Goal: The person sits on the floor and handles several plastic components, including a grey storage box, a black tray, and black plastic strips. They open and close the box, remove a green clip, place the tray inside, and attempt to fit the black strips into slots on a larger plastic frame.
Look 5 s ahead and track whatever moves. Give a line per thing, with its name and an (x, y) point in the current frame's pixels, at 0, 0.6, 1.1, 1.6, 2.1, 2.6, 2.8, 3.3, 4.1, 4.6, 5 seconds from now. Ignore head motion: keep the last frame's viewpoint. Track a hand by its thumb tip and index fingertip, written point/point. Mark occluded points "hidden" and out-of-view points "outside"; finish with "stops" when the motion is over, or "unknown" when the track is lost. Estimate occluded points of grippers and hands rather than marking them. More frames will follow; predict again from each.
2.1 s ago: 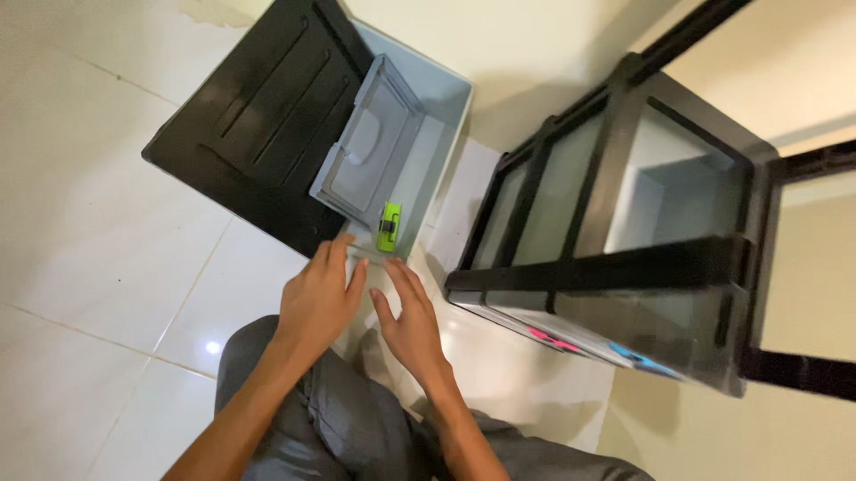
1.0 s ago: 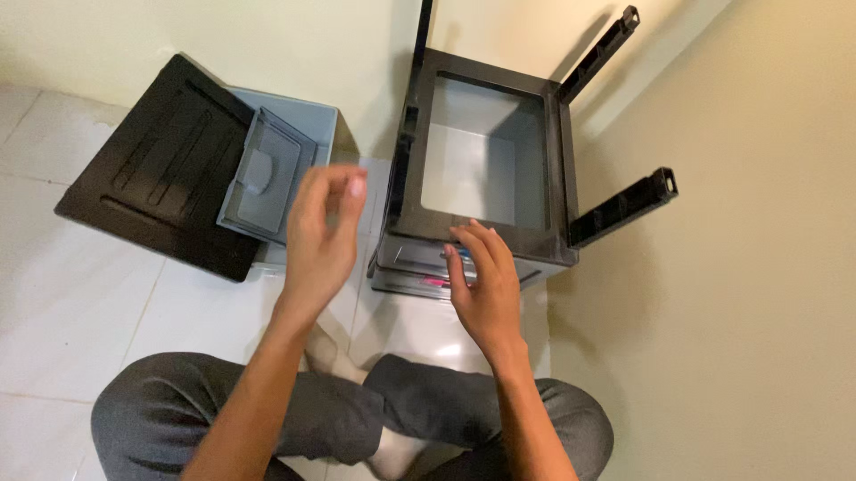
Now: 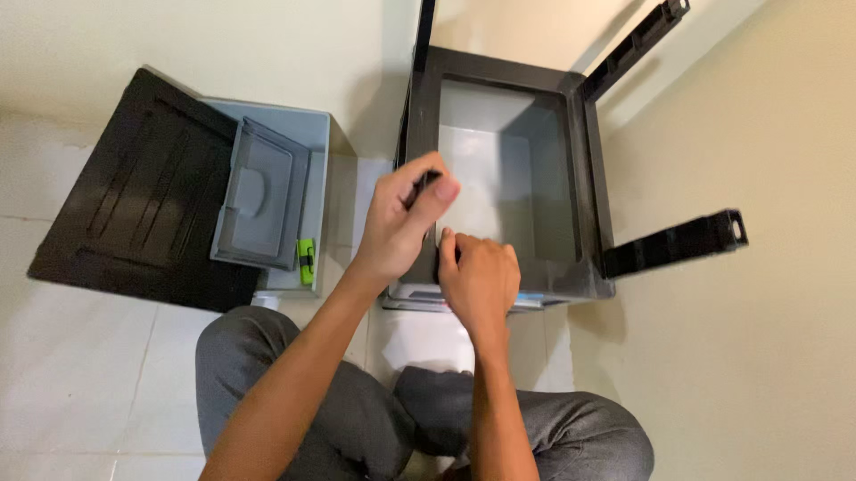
black plastic post: (425, 190) (440, 212) (439, 213) (418, 212) (408, 219) (425, 213) (424, 211) (425, 210) (432, 214) (435, 223) (431, 226)
left hand: (450, 180)/(437, 205) (477, 199)/(439, 211) (474, 198)/(439, 215) (446, 190)/(432, 209) (445, 200)/(428, 219) (459, 199)/(431, 218) (454, 213)/(429, 220) (441, 217)/(414, 222) (436, 230)/(419, 224) (407, 178)/(429, 234) (403, 175)/(421, 233)
right hand: (446, 232)/(454, 260) (442, 255)/(451, 267) (445, 255)/(452, 271) (445, 236)/(450, 266) (443, 241)/(447, 272) (436, 248)/(446, 271) (440, 248)/(451, 273) (441, 245)/(453, 273) (450, 255)/(456, 266) (443, 245)/(452, 268) (443, 241)/(448, 269)

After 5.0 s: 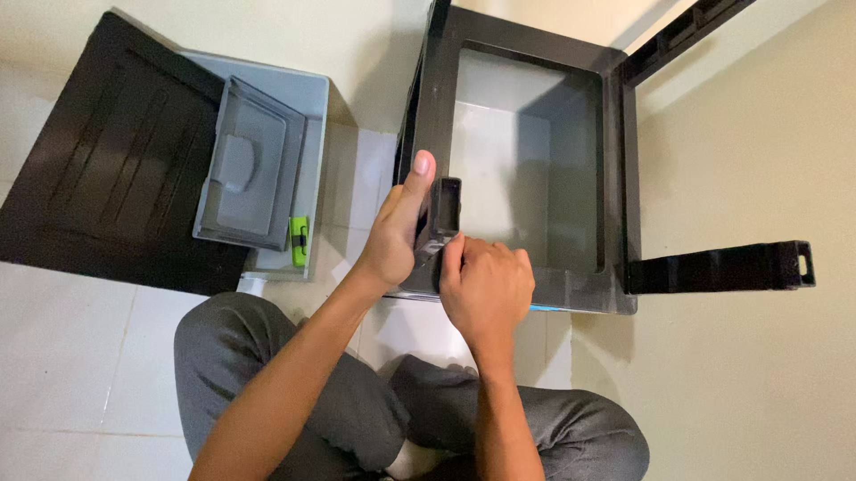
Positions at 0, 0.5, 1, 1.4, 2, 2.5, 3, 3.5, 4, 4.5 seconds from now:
black plastic post: (443, 216) (434, 227) (440, 226) (418, 220) (403, 215) (446, 221) (434, 221) (417, 214) (397, 213) (388, 292)
left hand: (414, 158)/(432, 228) (429, 162)/(420, 217) (436, 167)/(443, 223) (426, 166)/(412, 224) (408, 156)/(401, 220) (436, 170)/(427, 229) (429, 164)/(424, 225) (411, 150)/(410, 223) (371, 166)/(409, 219) (380, 301)/(390, 288)
right hand: (455, 234)/(459, 265) (454, 236)/(456, 269) (451, 234)/(455, 264) (456, 232)/(458, 267) (455, 231)/(457, 265) (449, 244)/(458, 265) (454, 231)/(456, 265) (452, 233)/(454, 264) (453, 233)/(454, 265) (468, 273)/(476, 253)

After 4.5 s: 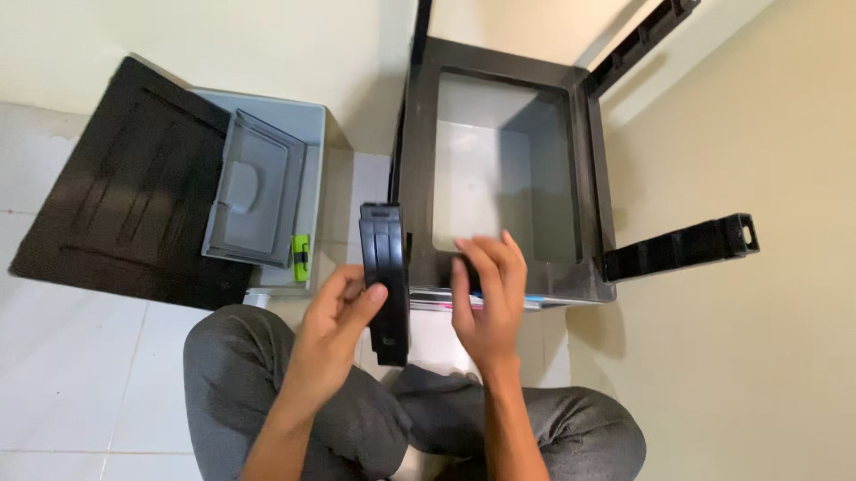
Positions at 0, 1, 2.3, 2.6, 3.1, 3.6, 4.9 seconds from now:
black plastic post: (385, 283) (335, 333) (257, 280) (262, 257) (269, 195) (287, 189) (273, 173)
left hand: (379, 292)/(387, 280) (340, 336)/(337, 337) (260, 308)/(289, 277) (268, 276)/(286, 254) (291, 219)/(271, 187) (305, 224)/(296, 198) (345, 227)/(338, 219)
right hand: (458, 263)/(463, 242) (363, 380)/(370, 335) (276, 365)/(274, 345) (269, 341)/(276, 306) (280, 254)/(288, 229) (296, 222)/(304, 200) (384, 308)/(382, 292)

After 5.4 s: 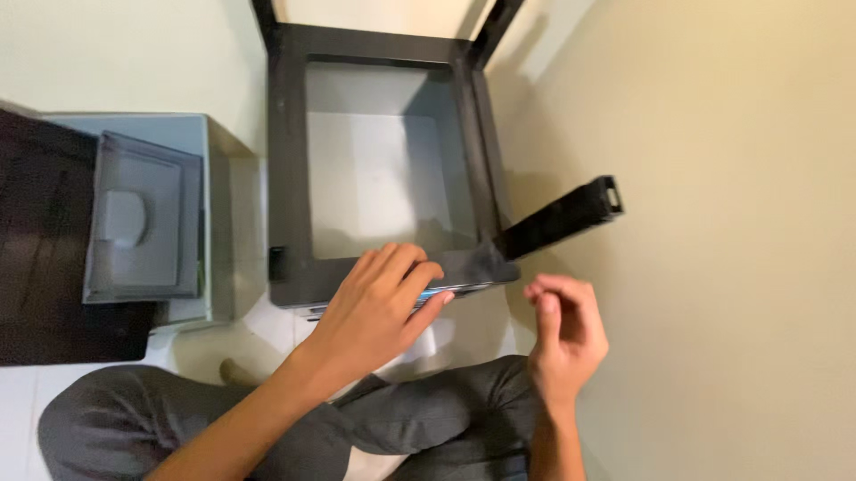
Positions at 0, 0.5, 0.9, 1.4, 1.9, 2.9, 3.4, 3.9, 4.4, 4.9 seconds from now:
black plastic post: (559, 219) (551, 219) (544, 220) (547, 223) (545, 224) (545, 222) (549, 211) (577, 212) (568, 206) (507, 241)
left hand: (448, 298)/(435, 275) (506, 285)/(468, 214) (487, 294)/(451, 250) (488, 293)/(448, 258) (490, 292)/(448, 259) (485, 292)/(445, 259) (489, 290)/(448, 257) (489, 290)/(445, 259) (495, 294)/(452, 256) (463, 275)/(457, 240)
right hand: (551, 293)/(542, 282) (601, 207)/(522, 216) (538, 178)/(518, 232) (537, 178)/(527, 232) (540, 179)/(527, 233) (544, 176)/(527, 232) (544, 170)/(529, 227) (581, 174)/(550, 226) (588, 187)/(546, 218) (513, 267)/(498, 245)

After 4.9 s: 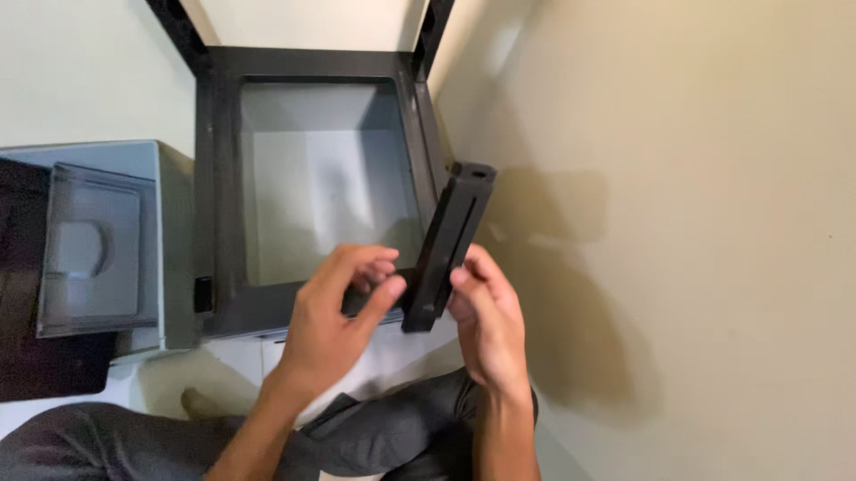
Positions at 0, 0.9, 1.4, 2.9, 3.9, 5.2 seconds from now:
black plastic post: (448, 247) (336, 349) (324, 356) (161, 311) (223, 250) (196, 242)
left hand: (400, 287)/(392, 252) (278, 465)/(254, 411) (246, 465)/(228, 410) (34, 394)/(51, 351) (174, 258)/(170, 254) (199, 373)/(161, 318)
right hand: (458, 273)/(443, 251) (320, 439)/(315, 387) (287, 471)/(290, 404) (56, 413)/(48, 359) (131, 273)/(133, 248) (290, 342)/(263, 287)

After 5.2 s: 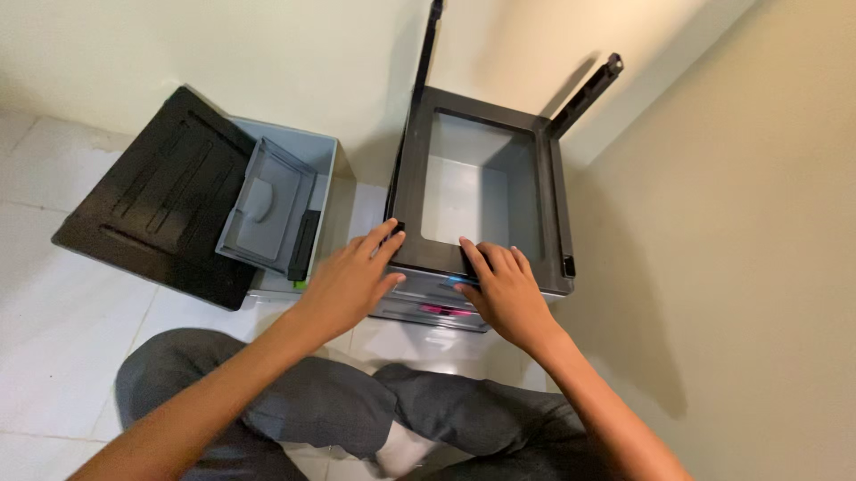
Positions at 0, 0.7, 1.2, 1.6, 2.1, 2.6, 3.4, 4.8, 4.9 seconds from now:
black plastic post: (428, 48) (428, 48) (428, 48) (428, 48) (431, 49) (444, 44) (442, 44) (379, 58) (380, 59)
left hand: (404, 280)/(399, 232) (395, 266)/(392, 235) (398, 245)/(393, 227) (383, 69)/(391, 80) outside/(428, 29) outside/(442, 27) outside/(434, 30) outside/(377, 30) outside/(379, 32)
right hand: (456, 288)/(464, 237) (472, 281)/(474, 231) (467, 275)/(464, 223) (464, 110)/(468, 104) (441, 94)/(446, 108) (438, 109)/(447, 114) (437, 106)/(445, 119) (440, 72)/(444, 94) (442, 72)/(446, 94)

